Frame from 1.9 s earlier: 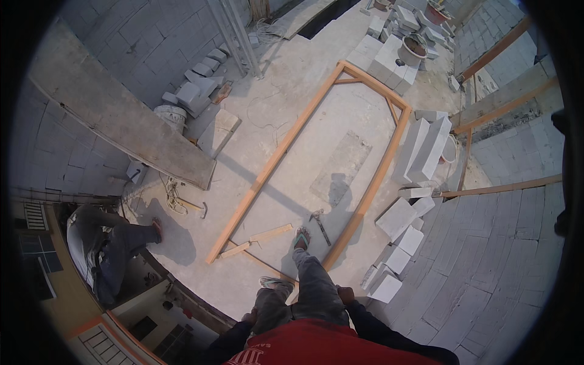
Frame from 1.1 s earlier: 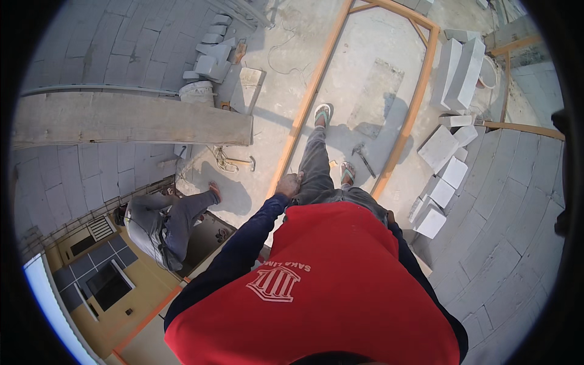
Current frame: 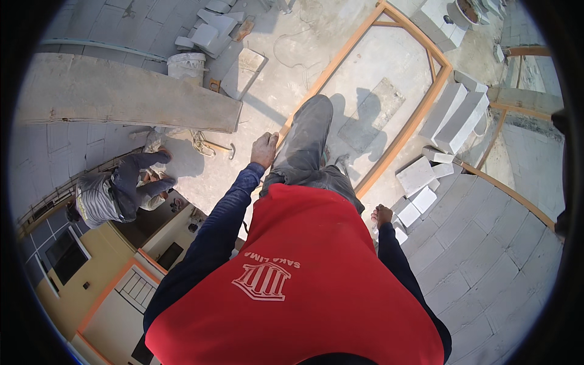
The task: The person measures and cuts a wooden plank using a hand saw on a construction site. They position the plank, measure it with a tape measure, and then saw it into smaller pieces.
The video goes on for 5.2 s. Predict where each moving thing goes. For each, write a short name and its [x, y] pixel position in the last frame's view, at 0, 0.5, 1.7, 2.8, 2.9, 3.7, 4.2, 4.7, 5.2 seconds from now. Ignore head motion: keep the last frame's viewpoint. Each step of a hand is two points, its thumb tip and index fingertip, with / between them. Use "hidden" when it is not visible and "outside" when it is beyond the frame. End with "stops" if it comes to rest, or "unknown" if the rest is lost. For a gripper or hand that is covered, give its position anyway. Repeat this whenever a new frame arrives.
hand saw with orange handle: [214, 86] [214, 86] [214, 73] [305, 126] [307, 126] [278, 188] [255, 168] [257, 170] [242, 188]
pale wooden plank: [287, 178] [287, 178] [287, 178] [287, 178] [287, 178] [287, 178] [299, 169] [251, 164] [248, 169]
left hand: [276, 135]/[272, 144] [245, 109]/[243, 114] [234, 71]/[228, 70] [322, 118]/[312, 110] [307, 125]/[298, 119] [303, 192]/[299, 189] [305, 170]/[301, 163] [261, 171]/[254, 172] [255, 173]/[246, 176]
right hand: [372, 206]/[372, 209] [359, 174]/[355, 181] [313, 99]/[313, 108] [342, 121]/[345, 121] [336, 124]/[342, 126] [303, 188]/[306, 184] [279, 165]/[279, 163] [278, 165]/[276, 160] [254, 174]/[252, 171]

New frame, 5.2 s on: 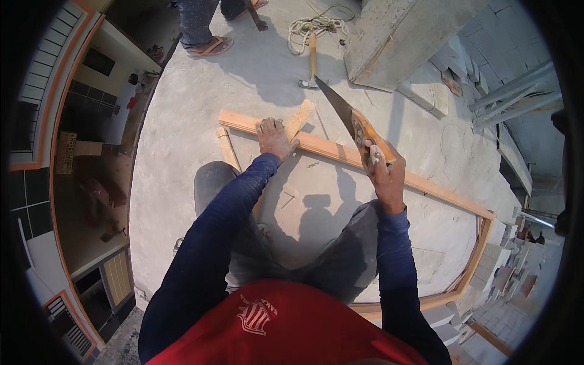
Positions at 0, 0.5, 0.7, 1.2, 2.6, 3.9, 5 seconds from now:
hand saw with orange handle: [354, 123] [352, 108] [338, 114] [340, 118] [337, 134] [336, 137] [328, 131]
pale wooden plank: [296, 122] [280, 144] [280, 153] [282, 158] [289, 179] [299, 130] [289, 183]
left hand: [294, 139]/[281, 120] [307, 129]/[291, 120] [310, 125]/[293, 120] [300, 124]/[284, 120] [290, 181]/[279, 183] [290, 148]/[294, 157] [299, 142]/[306, 152]
right hand: [376, 148]/[369, 141] [385, 129]/[378, 129] [384, 124]/[376, 131] [389, 124]/[378, 130] [369, 149]/[366, 150] [367, 151]/[364, 148] [362, 142]/[361, 138]

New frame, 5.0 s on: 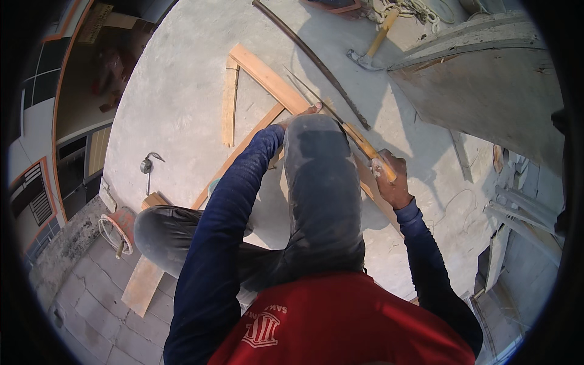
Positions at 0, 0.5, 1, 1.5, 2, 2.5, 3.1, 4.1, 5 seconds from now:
hand saw with orange handle: [347, 130] [356, 137] [346, 117] [351, 128] [368, 146] [373, 153] [374, 152] [369, 116] [390, 154]
pale wooden plank: [276, 155] [286, 150] [288, 152] [289, 153] [291, 155] [303, 136] [319, 113] [315, 116] [283, 135]
left hand: [313, 114]/[316, 126] [319, 114]/[324, 127] [314, 112]/[320, 124] [316, 110]/[323, 126] [321, 115]/[324, 123] [325, 118]/[324, 127] [315, 117]/[317, 131] [314, 115]/[313, 131] [278, 92]/[288, 103]
right hand: [374, 167]/[376, 160] [377, 168]/[379, 169] [381, 166]/[386, 171] [379, 170]/[382, 170] [388, 180]/[389, 178] [392, 186]/[398, 193] [404, 190]/[409, 199] [397, 149]/[399, 158] [406, 191]/[408, 187]

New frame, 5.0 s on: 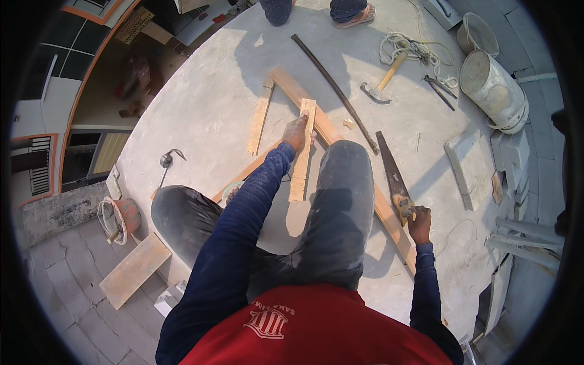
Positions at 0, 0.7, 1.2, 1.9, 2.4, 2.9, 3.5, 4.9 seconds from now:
hand saw with orange handle: [395, 181] [383, 154] [391, 173] [396, 180] [387, 131] [343, 124] [344, 118] [351, 133]
pale wooden plank: [303, 151] [305, 101] [324, 100] [317, 104] [316, 105] [322, 103] [324, 104] [332, 115]
left hand: [304, 111]/[310, 125] [284, 81]/[261, 63] [311, 120]/[302, 107] [309, 111]/[305, 122] [315, 104]/[296, 128] [314, 99]/[297, 118] [318, 101]/[301, 121] [327, 111]/[312, 130]
right hand: [410, 214]/[411, 211] [333, 123]/[335, 104] [390, 187]/[399, 183] [404, 208]/[410, 204] [400, 179]/[396, 168] [365, 158]/[365, 158] [382, 156]/[384, 161] [379, 156]/[381, 165]

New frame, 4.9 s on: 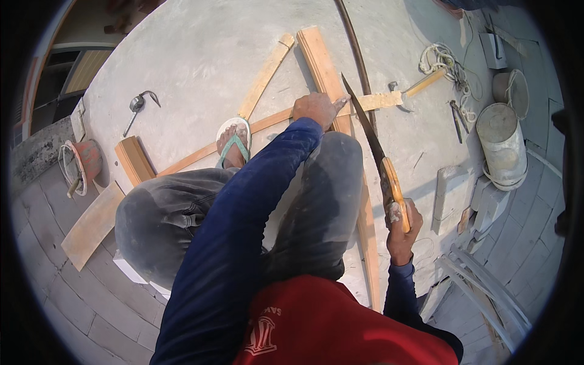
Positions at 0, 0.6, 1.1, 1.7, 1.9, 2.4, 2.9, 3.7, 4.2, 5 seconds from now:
hand saw with orange handle: [381, 160] [385, 169] [365, 118] [360, 112] [380, 156] [361, 115] [361, 109] [399, 160] [390, 177] [402, 148]
pale wooden plank: [351, 105] [351, 103] [348, 102] [349, 100] [350, 101] [350, 101] [349, 102] [340, 105] [321, 93] [314, 41]
left hand: [348, 100]/[321, 112] [346, 98]/[319, 112] [345, 96]/[317, 108] [345, 96]/[318, 107] [346, 97]/[319, 108] [346, 96]/[318, 107] [346, 97]/[319, 109] [343, 93]/[315, 106] [323, 81]/[325, 91] [312, 39]/[299, 31]
right hand: [394, 189]/[390, 194] [400, 196]/[396, 205] [379, 168]/[377, 169] [370, 153]/[370, 156] [393, 199]/[391, 201] [368, 149]/[370, 154] [376, 153]/[376, 160] [402, 195]/[396, 199] [377, 214]/[382, 210] [371, 123]/[380, 108]

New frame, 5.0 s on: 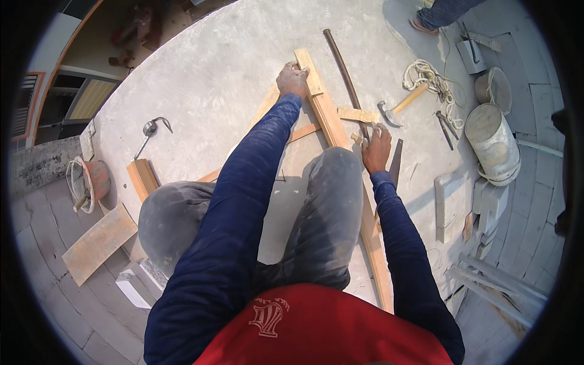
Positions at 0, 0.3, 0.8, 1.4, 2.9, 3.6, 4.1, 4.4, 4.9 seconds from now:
pale wooden plank: [308, 72] [308, 70] [310, 64] [193, 90] [126, 163] [127, 170] hidden hidden hidden
short sawn wooden piece: [358, 115] [357, 112] [370, 112] [313, 68] [309, 69] [310, 69] stops
tape measure with strap: [150, 128] [150, 128] [150, 128] [150, 128] [150, 128] [159, 125] [267, 105] [377, 188] [332, 259]
left hand: [307, 70]/[295, 64] [306, 69]/[293, 64] [337, 87]/[323, 77] [198, 108]/[185, 105] [148, 165]/[133, 164] [160, 127]/[154, 119] [255, 123]/[252, 110] [318, 193]/[338, 196] [328, 235]/[327, 230]
right hand: [365, 141]/[372, 127] [367, 132]/[370, 117] [362, 130]/[365, 123] [318, 86]/[332, 73] [314, 88]/[330, 80] [321, 92]/[331, 86] [341, 126]/[349, 111] [359, 197]/[379, 182] [324, 251]/[321, 246]

